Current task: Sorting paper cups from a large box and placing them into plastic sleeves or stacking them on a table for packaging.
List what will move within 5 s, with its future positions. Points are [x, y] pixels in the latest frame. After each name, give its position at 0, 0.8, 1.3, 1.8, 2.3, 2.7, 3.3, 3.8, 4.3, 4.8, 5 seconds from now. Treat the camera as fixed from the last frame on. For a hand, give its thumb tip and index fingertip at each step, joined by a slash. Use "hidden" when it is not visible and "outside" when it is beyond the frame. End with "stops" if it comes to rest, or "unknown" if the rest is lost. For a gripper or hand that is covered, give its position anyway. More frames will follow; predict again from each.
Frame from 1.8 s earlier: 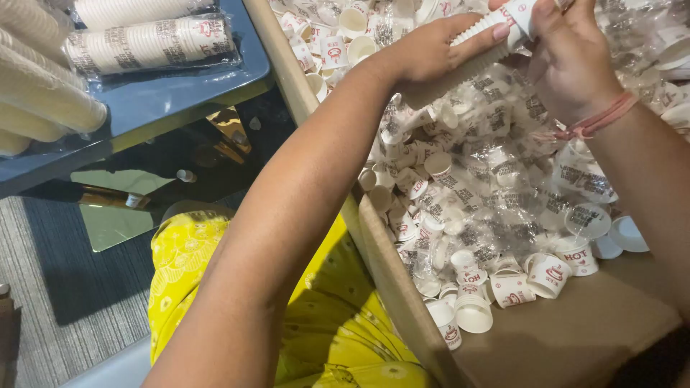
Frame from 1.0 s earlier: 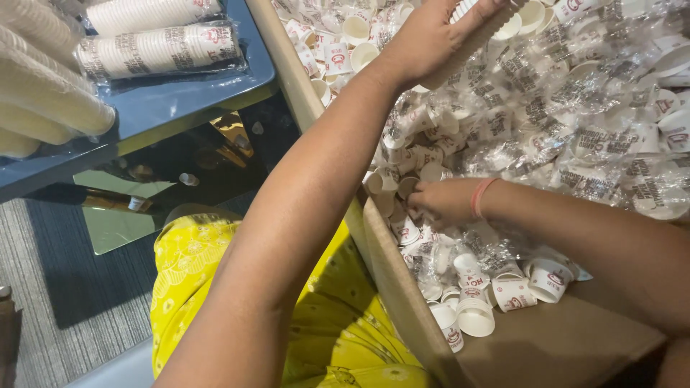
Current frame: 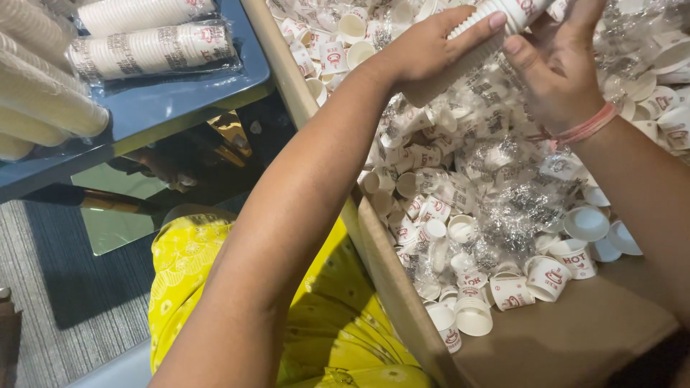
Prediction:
tall stack of paper cups: [469, 48] [469, 36] [458, 18] [137, 83] [145, 72] [159, 57] stops
clear plastic sleeve: hidden hidden hidden hidden hidden [410, 143] [344, 155] [175, 202] [89, 177] [98, 206] [159, 252]
white paper cup with red print: hidden hidden [509, 44] [476, 99] hidden hidden hidden hidden hidden hidden hidden
left hand: [495, 24]/[491, 14] [493, 15]/outside outside [132, 103]/[131, 68] [194, 100]/[116, 78] [184, 118]/[117, 103] [193, 189]/[161, 112] [79, 168]/[109, 150] [31, 170]/[43, 154] outside/[11, 246] outside
right hand: [514, 38]/outside [454, 142]/[457, 130] [506, 61]/[528, 44] [476, 115]/[473, 93] [459, 126]/[444, 111] [414, 175]/[376, 151] [405, 195]/[370, 168] [208, 190]/[148, 130] [94, 133]/[99, 113] [191, 127]/[191, 133] [189, 136]/[190, 146]

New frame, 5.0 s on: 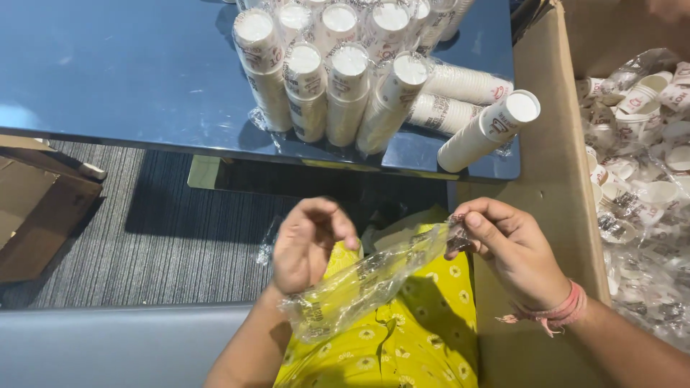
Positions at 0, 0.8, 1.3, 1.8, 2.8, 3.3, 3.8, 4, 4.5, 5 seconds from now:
clear plastic sleeve: [369, 280] outside hidden hidden hidden hidden hidden hidden hidden hidden
clear printed plastic sleeve: hidden hidden hidden hidden [455, 299] [469, 317] [512, 326] [510, 318] [554, 257] [561, 274]
left hand: [279, 235]/[324, 226] [336, 219]/[339, 199] [348, 205]/[351, 196] [301, 224]/[306, 216] [435, 277]/[437, 225] [430, 245]/[431, 244] [418, 246]/[435, 243] [420, 252]/[432, 248] [434, 260]/[438, 235] [438, 248]/[448, 244]
right hand: [475, 217]/[457, 218] outside outside/[570, 366] outside [488, 263]/[477, 252] [477, 301]/[456, 247] [472, 281]/[433, 246] [464, 277]/[444, 248] [506, 282]/[488, 250] [523, 245]/[498, 220]

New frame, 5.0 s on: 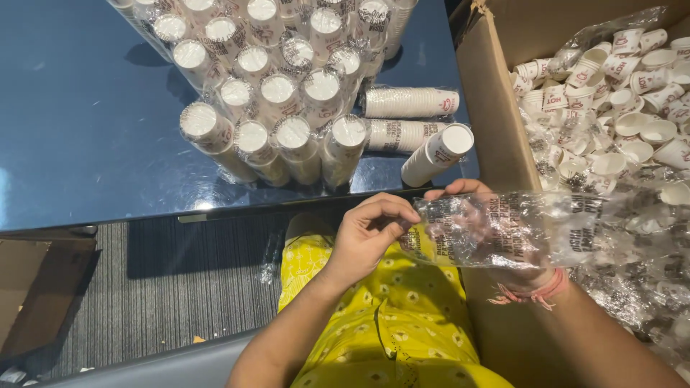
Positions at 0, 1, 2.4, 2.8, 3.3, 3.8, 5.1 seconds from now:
tall stack of paper cups: [436, 155] [433, 161] [399, 168] [410, 203] [231, 250] [170, 251] [168, 183]
clear printed plastic sleeve: [517, 230] [444, 147] [380, 155] [403, 182] [262, 213] [215, 215] [167, 177]
left hand: [405, 227]/[413, 221] [400, 164]/[411, 150] [446, 213]/[431, 163] [477, 279]/[458, 213] [321, 278]/[289, 221] [256, 251]/[252, 220] [235, 185]/[185, 181]
right hand: [480, 209]/[456, 189] [441, 172]/[440, 146] [439, 187]/[476, 178] [458, 245]/[487, 241] [368, 277]/[349, 268] [277, 290]/[257, 269] [442, 316]/[409, 278]

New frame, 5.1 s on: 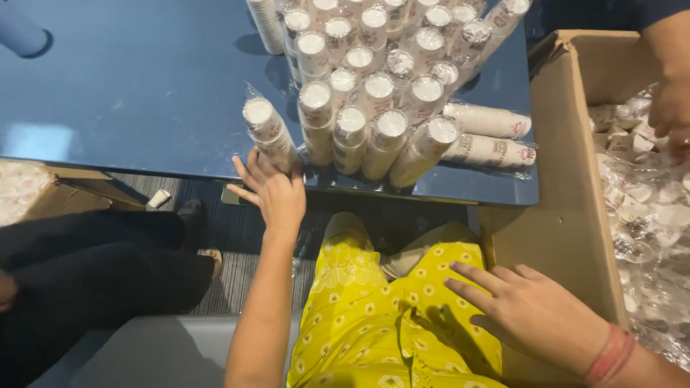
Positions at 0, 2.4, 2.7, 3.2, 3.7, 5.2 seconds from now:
tall stack of paper cups: [274, 138] outside stops
clear printed plastic sleeve: [272, 134] outside stops
right hand: [485, 325]/[457, 281] outside [680, 327]/outside outside outside outside

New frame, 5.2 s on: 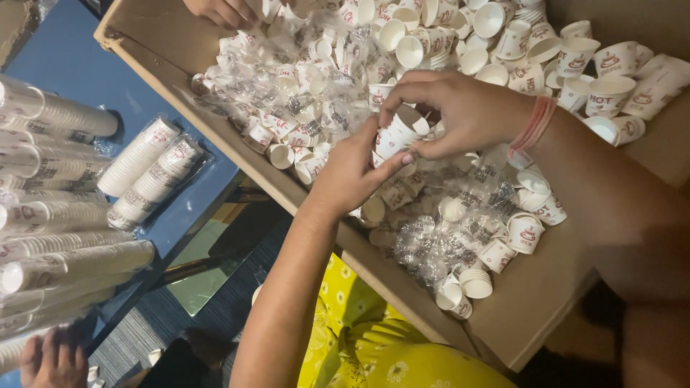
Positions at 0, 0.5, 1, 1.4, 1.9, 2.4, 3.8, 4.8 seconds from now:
short stack of paper cups: [395, 143] [383, 147] [386, 146] [386, 148] [383, 143] [390, 148] [388, 151] [379, 142]
left hand: [411, 160]/[388, 123] [402, 152]/[373, 96] [402, 155]/[378, 96] [411, 159]/[374, 96] [407, 158]/[375, 105] [409, 161]/[388, 125] [408, 162]/[385, 132] [400, 151]/[380, 124]
right hand: [418, 150]/[389, 123] [415, 147]/[389, 117] [415, 148]/[392, 110] [412, 159]/[381, 127] [419, 152]/[386, 115] [409, 162]/[393, 121] [524, 109]/[519, 84] [501, 65]/[502, 24]

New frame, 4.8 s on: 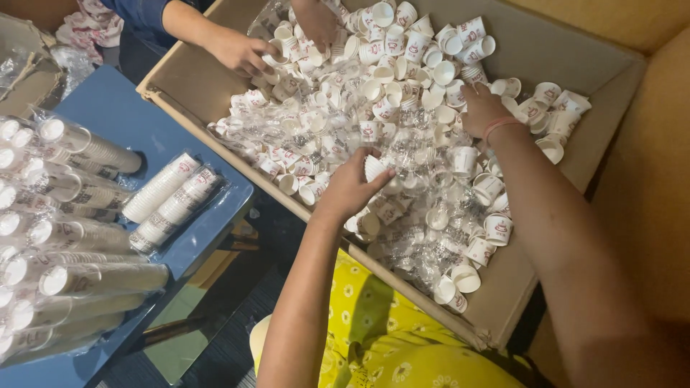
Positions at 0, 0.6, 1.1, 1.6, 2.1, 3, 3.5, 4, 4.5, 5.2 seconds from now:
short stack of paper cups: [376, 169] [377, 173] [375, 164] [361, 154] [373, 168] [379, 170] [376, 165] [374, 162] [359, 153] [358, 154]
white paper cup with red print: hidden hidden [405, 108] [364, 132] hidden hidden hidden hidden hidden hidden
white paper cup with red print: hidden hidden hidden hidden hidden hidden hidden [377, 121] [361, 129] [365, 144]
left hand: [394, 174]/[376, 156] [394, 180]/[376, 158] [394, 168]/[364, 129] [379, 158]/[344, 111] [390, 174]/[371, 141] [397, 179]/[365, 122] [395, 172]/[379, 143] [391, 165]/[360, 130] [377, 153]/[349, 123] [378, 153]/[362, 132]
right hand: [465, 117]/[463, 88] [442, 172]/[443, 159] [398, 98]/[402, 95] [370, 137]/[366, 126] [433, 171]/[426, 147] [386, 169]/[370, 135] [420, 159]/[409, 151] [373, 137]/[376, 109] [375, 131]/[381, 135] [381, 154]/[374, 153]

